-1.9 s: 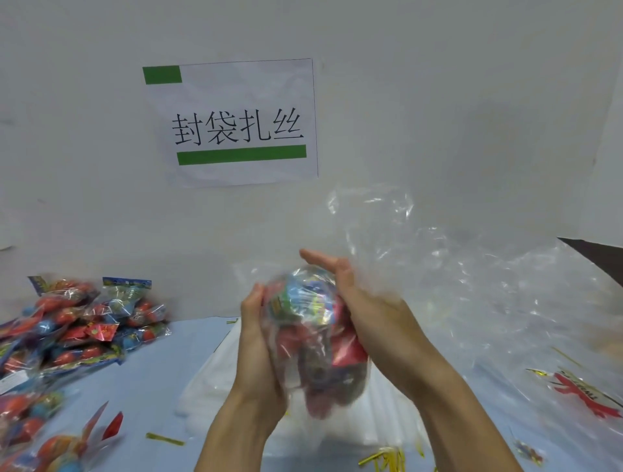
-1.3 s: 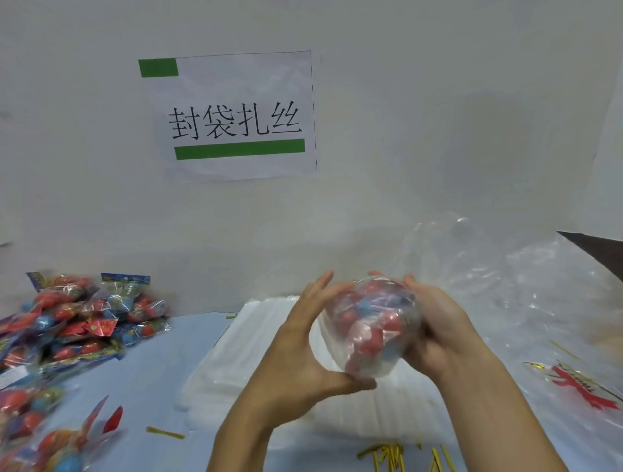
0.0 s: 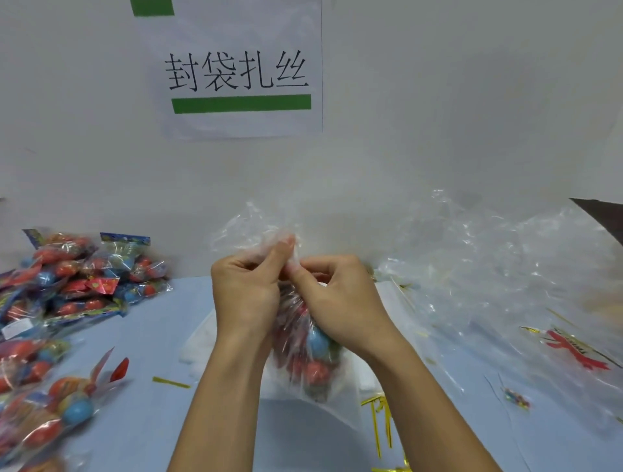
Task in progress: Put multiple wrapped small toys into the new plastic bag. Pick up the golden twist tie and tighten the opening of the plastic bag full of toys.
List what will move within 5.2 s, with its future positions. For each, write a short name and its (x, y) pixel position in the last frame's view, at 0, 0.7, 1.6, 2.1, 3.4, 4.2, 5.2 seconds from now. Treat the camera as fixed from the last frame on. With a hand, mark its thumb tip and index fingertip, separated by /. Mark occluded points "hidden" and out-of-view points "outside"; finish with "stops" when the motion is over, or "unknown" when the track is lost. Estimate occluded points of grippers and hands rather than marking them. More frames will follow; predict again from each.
clear plastic bag of colorful wrapped toys: (307, 336) (329, 328) (279, 284) (313, 300) (362, 322) (386, 326) (394, 328)
golden twist tie: hidden hidden (450, 428) (415, 319) hidden (391, 274) hidden
left hand: (294, 236)/(303, 248) (337, 267)/(337, 264) (261, 226)/(261, 228) (302, 242)/(301, 245) (355, 259)/(360, 262) (381, 262)/(376, 262) (380, 268)/(385, 265)
right hand: (286, 256)/(286, 280) (338, 255)/(325, 256) (432, 426)/(460, 394) (417, 307)/(416, 310) (363, 264)/(352, 265) (392, 276)/(377, 261) (381, 276)/(372, 263)

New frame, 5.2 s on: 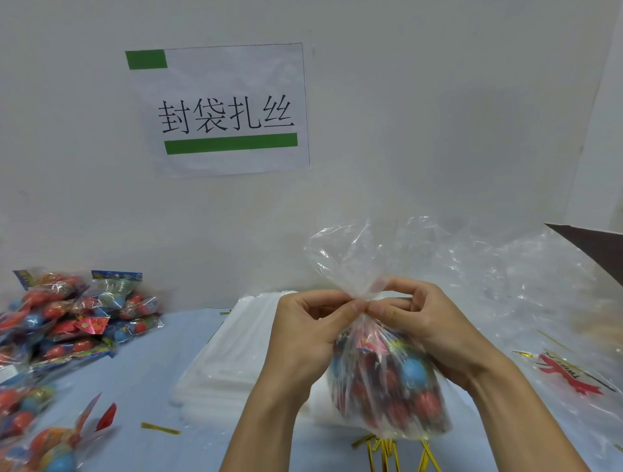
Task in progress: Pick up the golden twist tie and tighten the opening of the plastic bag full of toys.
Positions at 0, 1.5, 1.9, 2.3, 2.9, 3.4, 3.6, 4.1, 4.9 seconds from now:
clear plastic bag of colorful wrapped toys: (383, 362) (381, 353) (378, 354) (373, 353) (373, 355) (381, 357) (381, 357) (382, 353) (370, 357)
left hand: (366, 302)/(371, 299) (359, 307)/(362, 318) (347, 309)/(360, 319) (345, 300)/(354, 326) (357, 312)/(359, 318) (364, 306)/(369, 312) (361, 307)/(367, 309) (347, 308)/(349, 315) (342, 295)/(359, 300)
right hand: (368, 309)/(360, 295) (362, 307)/(374, 271) (354, 313)/(362, 272) (359, 314)/(365, 269) (360, 313)/(361, 271) (368, 303)/(370, 282) (366, 302)/(370, 282) (365, 298)/(375, 279) (357, 299)/(358, 278)

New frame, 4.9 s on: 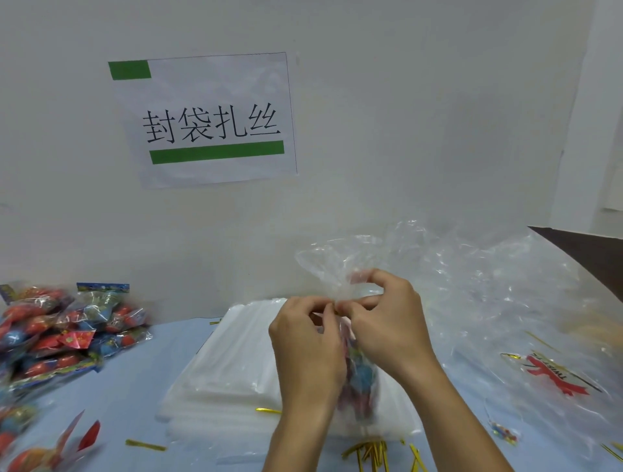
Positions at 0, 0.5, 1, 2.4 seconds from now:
clear plastic bag of colorful wrapped toys: (357, 365) (373, 358) (368, 356) outside
left hand: (328, 303)/(344, 307) (354, 301)/(366, 311) (364, 314)/(336, 320) (330, 311)/(340, 308)
right hand: (344, 306)/(344, 285) (358, 304)/(360, 295) (357, 306)/(356, 296) (434, 248)/(427, 241)

